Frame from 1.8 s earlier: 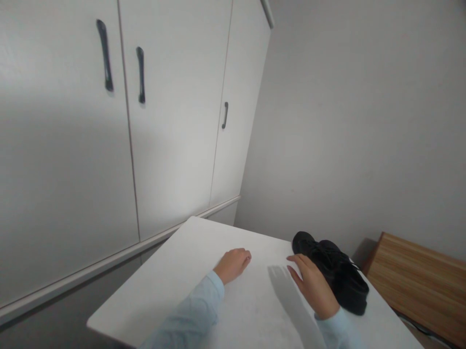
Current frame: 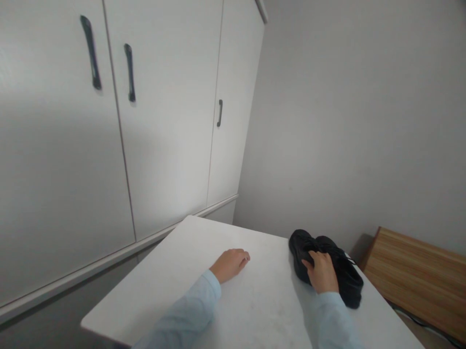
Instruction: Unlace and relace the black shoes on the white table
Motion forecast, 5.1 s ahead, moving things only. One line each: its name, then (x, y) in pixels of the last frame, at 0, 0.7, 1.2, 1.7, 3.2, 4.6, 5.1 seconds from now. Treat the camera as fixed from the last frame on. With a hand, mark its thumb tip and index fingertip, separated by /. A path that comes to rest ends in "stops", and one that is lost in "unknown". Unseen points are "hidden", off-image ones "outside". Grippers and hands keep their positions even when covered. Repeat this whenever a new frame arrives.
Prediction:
black shoe: (305, 257) (270, 271) (262, 286) (257, 293) stops
black shoelace: (271, 254) (271, 254) (271, 254) (265, 268) (273, 263) (255, 252) (266, 262)
left hand: (247, 260)/(250, 263) (246, 249)/(250, 248) (257, 257)/(264, 247) (262, 280)/(267, 256) (262, 275)/(265, 253) (235, 234)/(237, 236) (264, 266)/(267, 258)
right hand: (307, 258)/(306, 255) (268, 271)/(266, 273) (257, 291)/(260, 296) (268, 281)/(264, 284) (288, 256)/(284, 262) (272, 269)/(267, 264) (271, 269)/(265, 268)

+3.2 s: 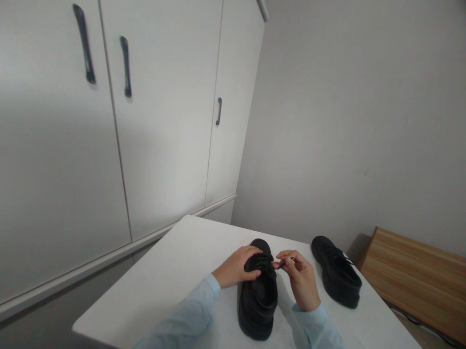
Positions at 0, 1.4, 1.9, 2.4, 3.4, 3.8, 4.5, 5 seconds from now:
black shoelace: (272, 264) (254, 253) (266, 262) (266, 263) (266, 264) (266, 265) (279, 270) (280, 280)
left hand: (261, 276)/(264, 253) (234, 233)/(235, 235) (262, 266)/(265, 258) (261, 270)/(263, 263) (266, 270)/(265, 265) (262, 266)/(263, 264) (256, 274)/(260, 273) (260, 258)/(257, 267)
right hand: (287, 256)/(283, 262) (271, 269)/(266, 264) (269, 269)/(264, 268) (271, 272)/(263, 269) (269, 265)/(269, 264) (269, 268)/(269, 266) (292, 252)/(289, 259) (320, 251)/(306, 254)

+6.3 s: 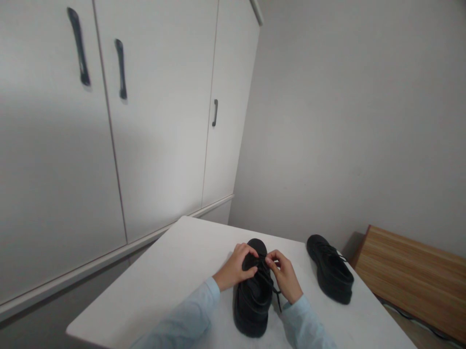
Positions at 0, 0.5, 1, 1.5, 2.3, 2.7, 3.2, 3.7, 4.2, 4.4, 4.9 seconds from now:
black shoelace: (268, 270) (269, 271) (269, 269) (270, 265) (270, 260) (270, 257) (267, 266) (264, 264) stops
left hand: (257, 269)/(258, 258) (258, 269)/(259, 260) (258, 269)/(258, 260) (258, 268)/(258, 260) (258, 269)/(258, 259) (258, 268)/(258, 260) (257, 261)/(255, 261) (257, 260)/(255, 261) (254, 254)/(254, 257) (255, 253)/(254, 257) (256, 257)/(250, 252)
right hand: (266, 257)/(267, 263) (264, 262)/(268, 258) (272, 258)/(274, 253) (277, 260)/(276, 244) (276, 255)/(280, 238) (294, 249)/(293, 245) (268, 263)/(266, 251) (265, 273)/(262, 252) stops

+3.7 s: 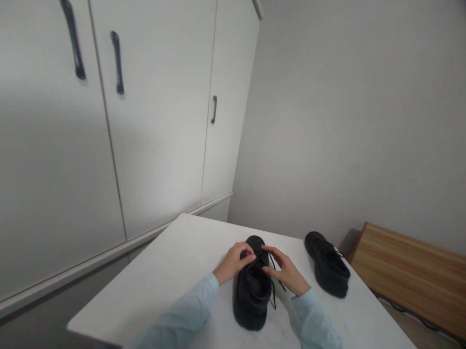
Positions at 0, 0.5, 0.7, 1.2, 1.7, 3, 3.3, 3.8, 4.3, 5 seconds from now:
black shoelace: (263, 260) (262, 259) (262, 259) (261, 259) (258, 257) (250, 250) (246, 243) (254, 257) (264, 257) (267, 256)
left hand: (256, 256)/(254, 257) (253, 250)/(253, 253) (254, 250)/(253, 253) (255, 253)/(249, 248) (252, 251)/(248, 248) (241, 239)/(237, 237) (231, 229)/(228, 226) (227, 226)/(232, 234) (254, 266)/(256, 246) (254, 269)/(257, 249)
right hand: (264, 268)/(262, 248) (264, 269)/(261, 248) (264, 269)/(261, 249) (264, 268)/(260, 249) (263, 268)/(260, 248) (263, 267)/(261, 249) (264, 268)/(261, 249) (268, 255)/(267, 256) (267, 254)/(266, 257) (268, 255)/(271, 247)

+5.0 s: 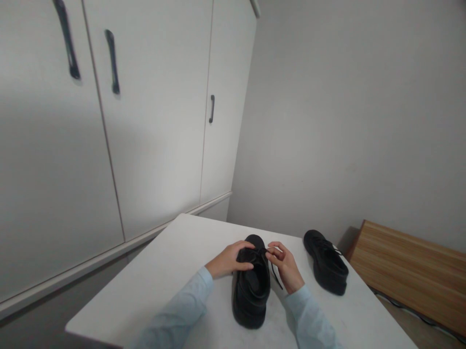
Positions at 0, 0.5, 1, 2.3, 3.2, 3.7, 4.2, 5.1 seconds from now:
black shoelace: (266, 255) (269, 255) (270, 255) (268, 259) (261, 256) (257, 254) (255, 253) (248, 248)
left hand: (253, 268)/(256, 248) (253, 268)/(256, 247) (253, 268)/(256, 247) (251, 254)/(254, 247) (250, 250)/(250, 252) (250, 248)/(250, 250) (250, 251)/(248, 253) (242, 237)/(237, 235)
right hand: (267, 253)/(270, 246) (284, 246)/(285, 240) (279, 247)/(280, 243) (268, 260)/(266, 244) (262, 271)/(264, 250) (261, 272)/(265, 254) (261, 273)/(261, 248) (262, 272)/(261, 248)

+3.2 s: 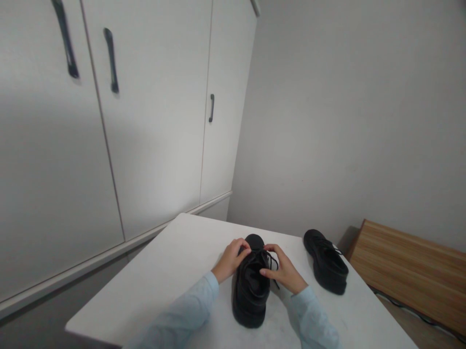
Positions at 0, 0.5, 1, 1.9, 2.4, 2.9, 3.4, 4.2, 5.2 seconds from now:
black shoelace: (261, 256) (257, 253) (255, 252) (248, 248) (247, 250) (247, 248) (246, 245) (251, 253) (268, 259)
left hand: (250, 249)/(250, 251) (250, 247)/(250, 249) (250, 251)/(248, 252) (241, 236)/(237, 235) (244, 255)/(245, 245) (244, 247)/(245, 246) (239, 235)/(241, 236) (242, 241)/(242, 248) (252, 272)/(255, 244)
right hand: (262, 270)/(264, 249) (261, 271)/(265, 254) (261, 272)/(261, 248) (262, 272)/(261, 247) (261, 272)/(261, 247) (262, 272)/(261, 247) (262, 272)/(261, 247) (268, 254)/(267, 252) (267, 248)/(268, 253)

